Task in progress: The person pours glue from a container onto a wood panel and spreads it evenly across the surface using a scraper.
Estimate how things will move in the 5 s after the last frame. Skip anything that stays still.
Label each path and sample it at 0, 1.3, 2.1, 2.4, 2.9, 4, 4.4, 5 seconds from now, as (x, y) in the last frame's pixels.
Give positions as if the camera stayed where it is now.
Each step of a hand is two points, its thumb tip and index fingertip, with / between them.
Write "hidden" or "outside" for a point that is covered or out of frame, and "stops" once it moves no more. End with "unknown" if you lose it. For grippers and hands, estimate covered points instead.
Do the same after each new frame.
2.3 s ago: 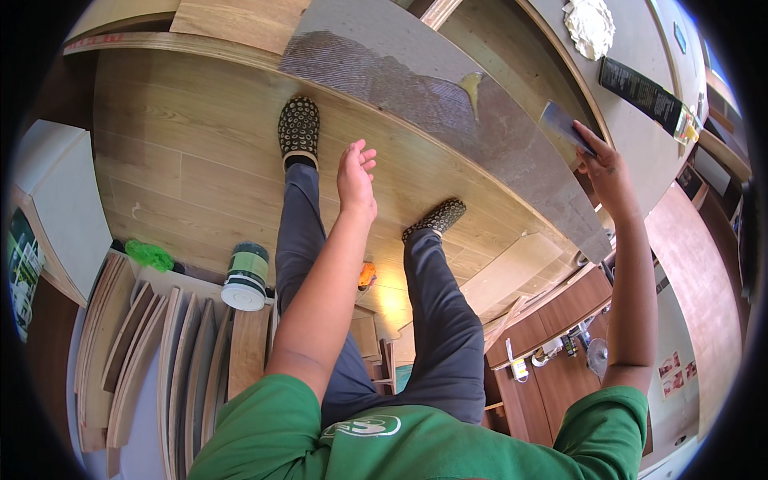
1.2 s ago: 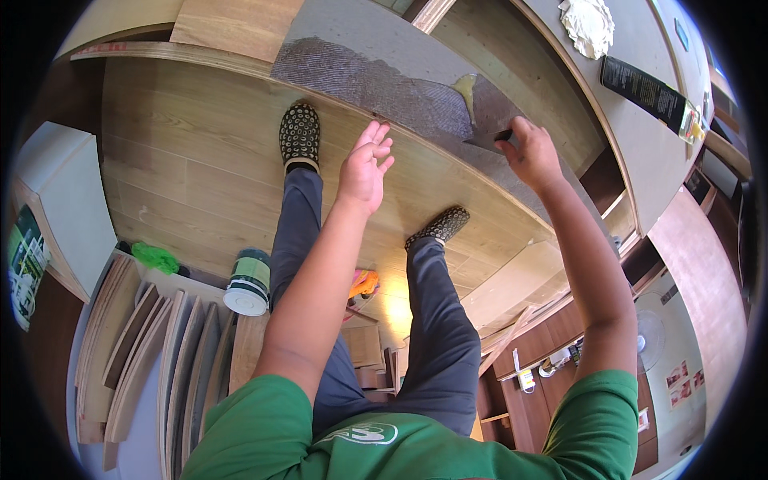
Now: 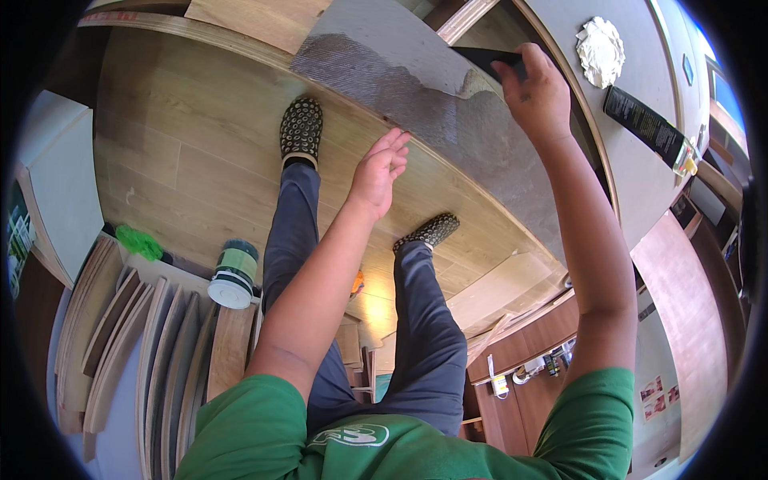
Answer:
dark blue scraper: (490, 62) (483, 41) (443, 36) (463, 3) (379, 52) (393, 9) (396, 1) outside
left hand: (400, 156)/(399, 130) (395, 152)/(395, 126) (396, 150)/(397, 124) (395, 150)/(395, 125) (392, 144)/(391, 119) (400, 134)/(389, 105) stops
right hand: (499, 63)/(519, 62) (485, 35)/(510, 35) (451, 23)/(473, 18) outside (391, 47)/(405, 36) outside outside outside

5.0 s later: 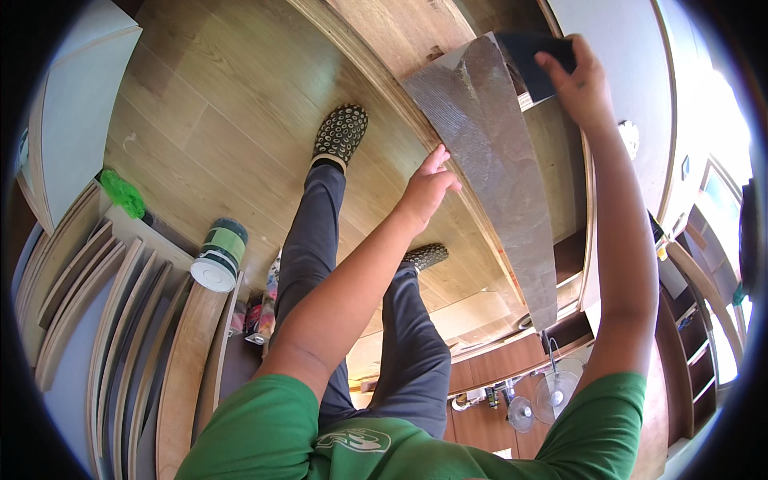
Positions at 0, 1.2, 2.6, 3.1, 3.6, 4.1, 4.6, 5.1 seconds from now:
dark blue scraper: (534, 61) (476, 56) (544, 53) (551, 145) (562, 270) (571, 261) (558, 242) (599, 293)
long grey-brown wood panel: (504, 166) (504, 166) (504, 166) (509, 185) (541, 211) (574, 287) (576, 276) (582, 283)
left hand: (455, 178)/(442, 148) (457, 175)/(444, 144) (456, 174)/(441, 146) (423, 28)/(417, 26) (506, 63)/(498, 92) (538, 167)/(534, 163) (541, 174)/(520, 174) (553, 178)/(531, 170)
right hand: (538, 58)/(558, 48) (487, 54)/(500, 46) (548, 44)/(569, 54) (568, 157)/(575, 141) (568, 276)/(558, 262) (574, 283)/(571, 277) (559, 256)/(550, 265) (587, 327)/(569, 333)

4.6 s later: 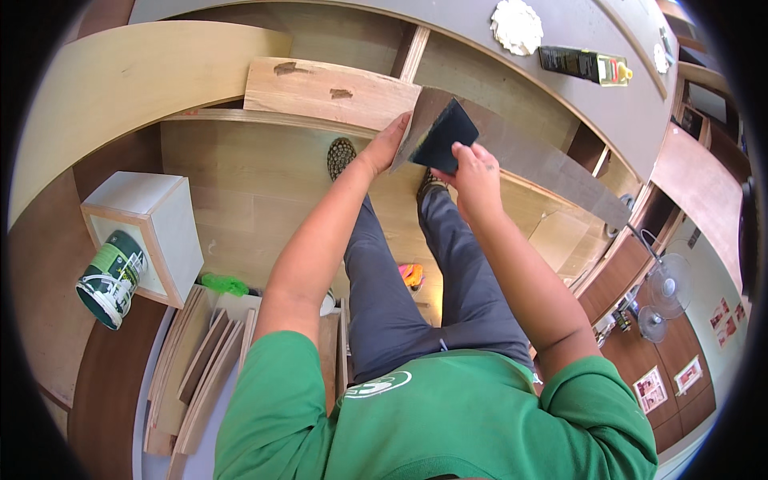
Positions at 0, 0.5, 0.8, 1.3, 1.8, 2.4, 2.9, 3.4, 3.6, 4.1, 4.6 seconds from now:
dark blue scraper: (445, 138) (469, 145) (461, 138) (452, 145) (452, 145) (468, 122) (468, 104) (465, 90) (493, 101) (474, 102) (496, 108)
long grey-brown wood panel: (514, 148) (529, 149) (526, 154) (523, 150) (525, 151) (532, 152) (535, 151) (537, 153) (549, 158) (539, 153) (538, 152)
left hand: (412, 112)/(426, 117) (420, 108)/(429, 109) (413, 115)/(419, 115) (418, 118)/(418, 111) (423, 126)/(428, 116) (418, 102)/(431, 106) (422, 97)/(437, 100) (431, 109)/(434, 106) (421, 102)/(429, 101) (427, 108)/(436, 102) (411, 114)/(417, 115)
right hand: (456, 145)/(453, 154) (483, 171)/(478, 184) (469, 147)/(468, 154) (455, 153)/(448, 149) (457, 154)/(449, 153) (476, 123)/(471, 122) (472, 99)/(464, 101) (475, 89)/(470, 94) (499, 101)/(494, 104) (481, 96)/(473, 96) (502, 112)/(493, 115)

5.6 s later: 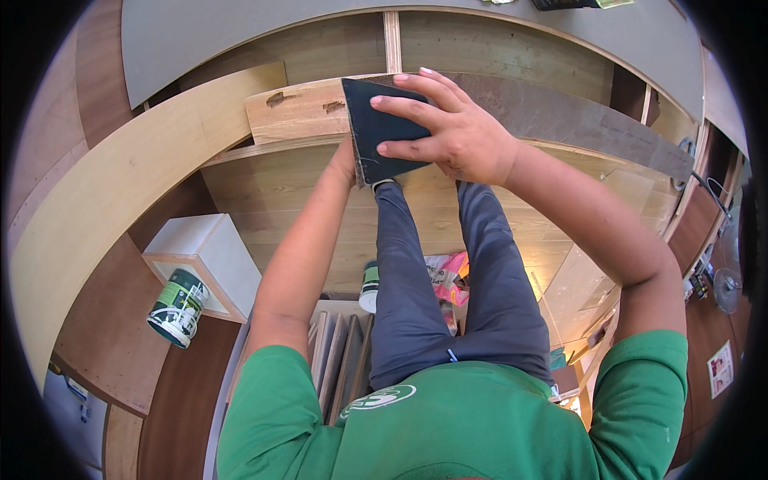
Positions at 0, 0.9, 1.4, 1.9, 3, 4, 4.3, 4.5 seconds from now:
dark blue scraper: (386, 130) (505, 113) (534, 154) (510, 126) (443, 2) hidden hidden hidden
long grey-brown wood panel: (518, 108) (494, 106) (510, 110) (493, 104) (477, 102) (483, 108) (494, 105) (503, 107)
left hand: (386, 113)/(403, 102) (351, 105)/(372, 110) (312, 104)/(352, 115) (296, 120)/(336, 128) (310, 124)/(326, 129) (333, 130)/(350, 118) (336, 133)/(354, 120) (339, 128)/(352, 113)
right hand: (434, 154)/(388, 153) (521, 136)/(503, 121) (547, 157)/(542, 151) (530, 132)/(525, 127) (466, 17)/(458, 13) (427, 147)/(425, 140) (451, 162)/(449, 151) (485, 163)/(479, 154)

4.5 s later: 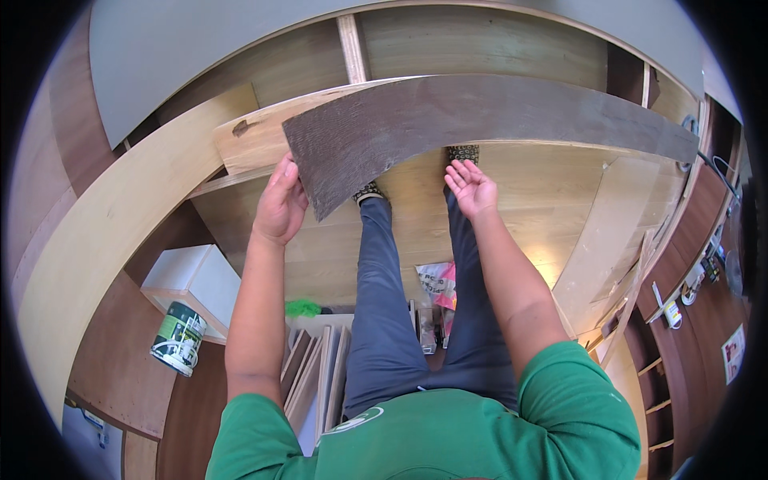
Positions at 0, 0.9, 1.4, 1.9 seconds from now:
long grey-brown wood panel: (478, 110) (542, 114) (555, 123) (601, 144)
left hand: (289, 163)/(307, 141) (315, 165)/(318, 64) (233, 181)/(269, 59) (163, 330)/(228, 7)
right hand: (471, 169)/(465, 158) (539, 156)/(512, 149) (556, 167)/(530, 153) (597, 174)/(573, 137)

